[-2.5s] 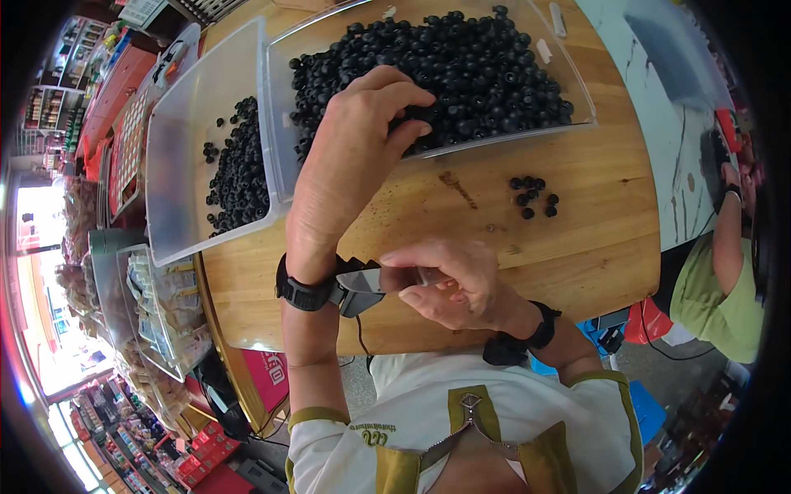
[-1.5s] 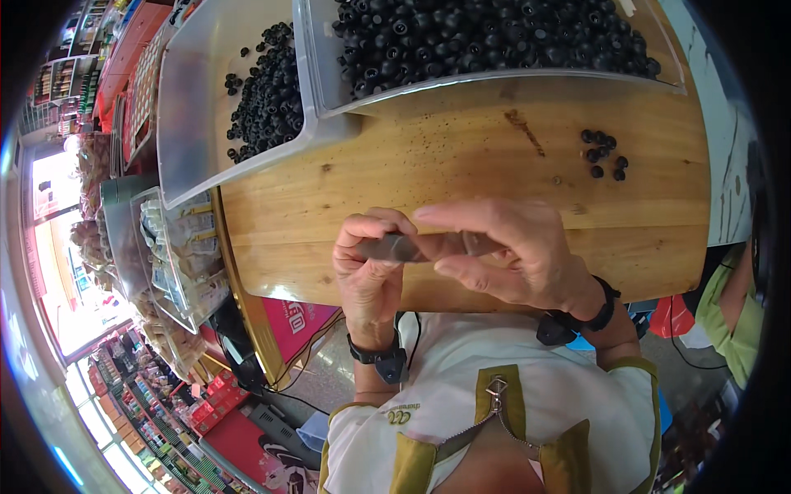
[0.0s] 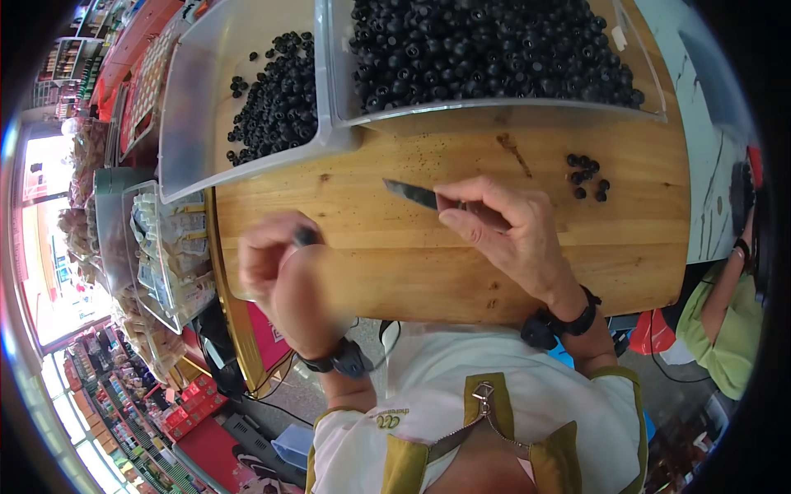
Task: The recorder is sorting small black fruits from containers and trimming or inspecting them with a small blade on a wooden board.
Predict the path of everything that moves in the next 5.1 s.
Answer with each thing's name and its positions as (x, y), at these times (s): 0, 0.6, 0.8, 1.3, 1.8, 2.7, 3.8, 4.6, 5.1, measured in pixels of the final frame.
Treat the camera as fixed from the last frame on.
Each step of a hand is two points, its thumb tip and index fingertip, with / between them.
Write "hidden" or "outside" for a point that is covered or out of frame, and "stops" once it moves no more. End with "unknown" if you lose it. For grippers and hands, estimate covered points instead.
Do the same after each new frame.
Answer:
small knife: (440, 201) (452, 229) (448, 228) (454, 240) (416, 250) (416, 248) (457, 200) (465, 215) (442, 217)
small black fruit: hidden hidden hidden (407, 194) (398, 222) (395, 229) hidden hidden hidden
small black fruit: hidden hidden hidden hidden hidden hidden hidden (388, 165) (389, 228)
left hand: (303, 246)/(291, 233) (444, 56)/(446, 27) (455, 55)/(452, 31) (398, 207)/(383, 170) (387, 228)/(387, 208) (385, 248)/(385, 218) (415, 72)/(416, 41) (378, 178)/(365, 143) (378, 242)/(380, 207)
right hand: (450, 219)/(447, 197) (456, 246)/(455, 204) (454, 243)/(456, 205) (460, 253)/(458, 191) (433, 263)/(411, 221) (432, 261)/(420, 230) (463, 217)/(458, 179) (471, 232)/(468, 190) (452, 234)/(441, 199)

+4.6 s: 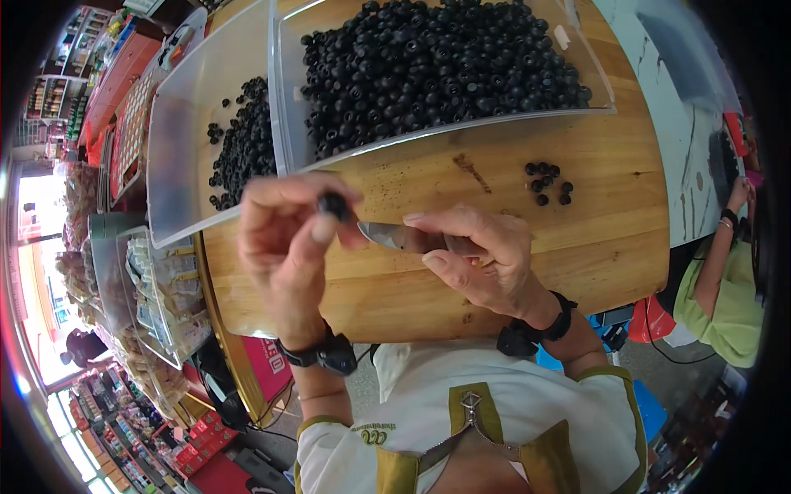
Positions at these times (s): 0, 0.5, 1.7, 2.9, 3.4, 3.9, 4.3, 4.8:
small knife: (415, 240) (400, 243) (383, 273) (399, 234) (410, 234) (397, 252) (386, 271) (381, 280)
small black fruit: (332, 205) (354, 257) (360, 262) hidden hidden hidden hidden hidden
small black fruit: hidden hidden hidden hidden (324, 117) (356, 258) stops
left hand: (324, 217)/(311, 187) (346, 270)/(344, 238) (350, 285)/(350, 253) (333, 111)/(332, 93) (328, 133)/(309, 117) (346, 264)/(344, 241) (359, 268)/(348, 243) (356, 279)/(350, 246)
right hand: (425, 254)/(414, 216) (411, 257)/(396, 226) (396, 285)/(375, 253) (409, 248)/(400, 214) (421, 253)/(410, 216) (412, 265)/(396, 223) (404, 280)/(381, 240) (402, 287)/(372, 260)

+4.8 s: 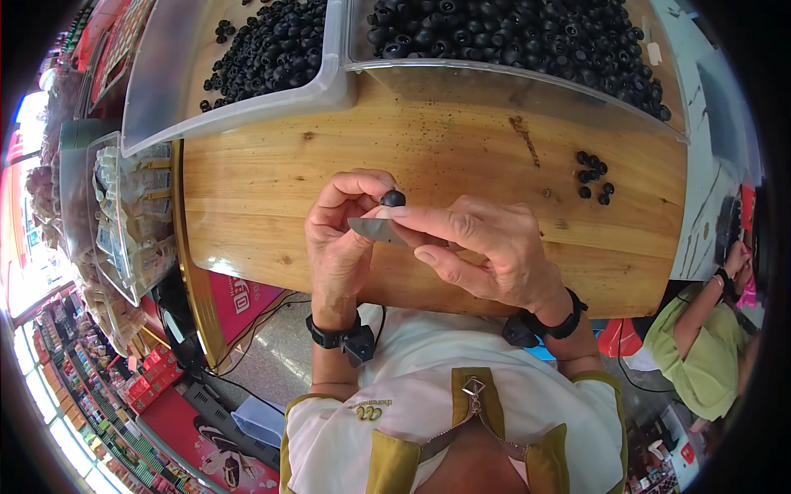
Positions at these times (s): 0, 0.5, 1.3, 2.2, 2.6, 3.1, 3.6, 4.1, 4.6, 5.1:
small knife: (410, 233) (416, 228) (436, 185) (451, 184) (464, 203) (416, 229) (416, 226) (418, 226) (448, 168) (443, 187)
small black fruit: (392, 199) (393, 204) (377, 222) hidden hidden hidden hidden hidden hidden hidden
small black fruit: hidden hidden hidden hidden (405, 25) (392, 196) (387, 197) (390, 198) (376, 233) (238, 128)
left hand: (383, 226)/(378, 184) (376, 237)/(375, 190) (375, 237)/(358, 210) (418, 27)/(416, 4) (411, 45)/(402, 31) (373, 212)/(381, 176) (367, 219)/(378, 184) (365, 218)/(380, 187) (351, 229)/(377, 216) (235, 141)/(223, 124)
right hand: (431, 247)/(409, 208) (426, 245)/(418, 209) (443, 208)/(436, 174) (457, 206)/(456, 166) (465, 227)/(471, 182) (429, 245)/(418, 191) (428, 241)/(416, 194) (428, 239)/(419, 191) (453, 199)/(451, 145) (446, 207)/(449, 153)

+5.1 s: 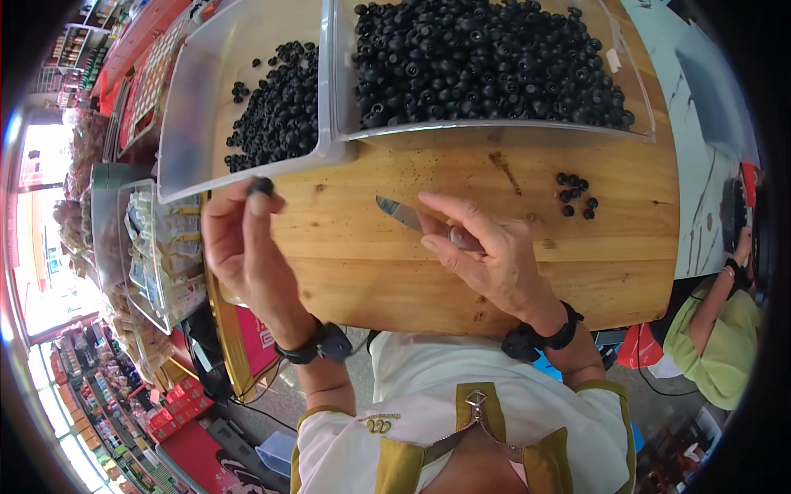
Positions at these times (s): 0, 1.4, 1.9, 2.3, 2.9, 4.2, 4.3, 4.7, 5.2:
small knife: (429, 225) (428, 243) (412, 257) (411, 261) (425, 237) (431, 231) (430, 232) (426, 235) (439, 241)
small black fruit: hidden (377, 217) (388, 235) (389, 240) (379, 259) (238, 159) hidden hidden hidden
left hand: (260, 198)/(249, 185) (373, 234)/(362, 193) (372, 255)/(380, 224) (368, 253)/(382, 229) (367, 268)/(369, 243) (251, 171)/(227, 155) (269, 135)/(252, 113) (361, 94)/(352, 77) (367, 173)/(355, 131)
right hand: (434, 242)/(430, 196) (433, 262)/(434, 212) (419, 273)/(411, 228) (417, 277)/(410, 232) (429, 259)/(426, 213) (435, 248)/(434, 219) (435, 248)/(435, 217) (431, 252)/(433, 221) (442, 263)/(445, 226)

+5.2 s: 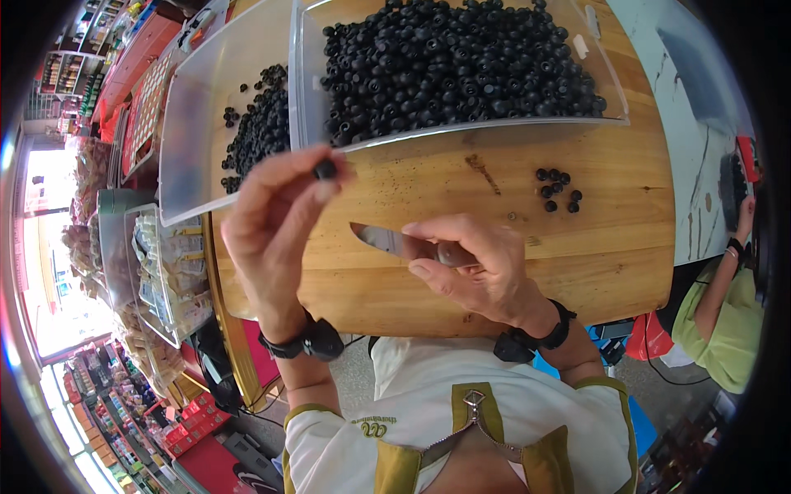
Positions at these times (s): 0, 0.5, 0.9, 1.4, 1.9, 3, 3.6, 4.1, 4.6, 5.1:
small knife: (409, 246) (384, 272) (386, 276) (408, 228) (413, 226) (392, 264) (409, 231) (413, 234) (410, 237) (396, 254)
small black fruit: (325, 169) (353, 253) (354, 260) (333, 264) (335, 257) (355, 248) (238, 198) hidden hidden hidden
left hand: (332, 187)/(318, 150) (345, 272)/(338, 245) (345, 279)/(343, 253) (323, 274)/(327, 250) (324, 266)/(328, 239) (353, 266)/(340, 239) (247, 209)/(227, 195) (382, 77)/(381, 44) (379, 84)/(380, 64) (353, 252)/(352, 209)
right hand: (415, 266)/(412, 231) (394, 285)/(384, 257) (395, 288)/(385, 261) (416, 240)/(413, 220) (417, 239)/(415, 216) (402, 279)/(392, 248) (417, 244)/(412, 216) (420, 249)/(416, 217) (418, 255)/(414, 219) (409, 269)/(399, 234)

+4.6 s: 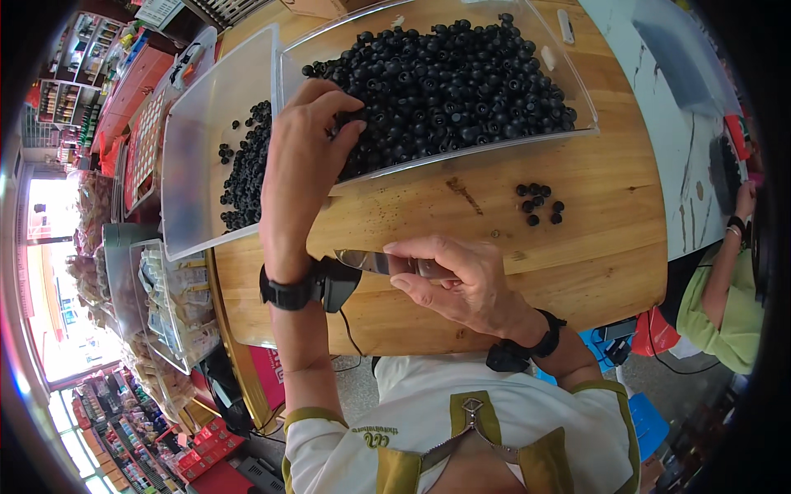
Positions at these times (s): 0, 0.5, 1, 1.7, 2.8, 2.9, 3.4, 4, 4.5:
small knife: (393, 264) (383, 280) (379, 288) (379, 292) (396, 259) (394, 261) (393, 266) (393, 264) (405, 271)
small black fruit: hidden (348, 259) (355, 274) (350, 283) (342, 281) (319, 279) (214, 211) hidden hidden
left hand: (357, 122)/(356, 103) (343, 281)/(340, 241) (346, 296)/(350, 263) (345, 299)/(351, 270) (332, 282)/(338, 266) (307, 282)/(309, 268) (216, 220)/(204, 204) (342, 120)/(339, 101) (328, 220)/(310, 196)
right hand: (402, 280)/(396, 248) (396, 293)/(384, 262) (391, 299)/(381, 271) (390, 304)/(379, 278) (404, 273)/(398, 253) (402, 278)/(394, 257) (400, 281)/(392, 257) (402, 279)/(394, 252) (411, 288)/(402, 257)

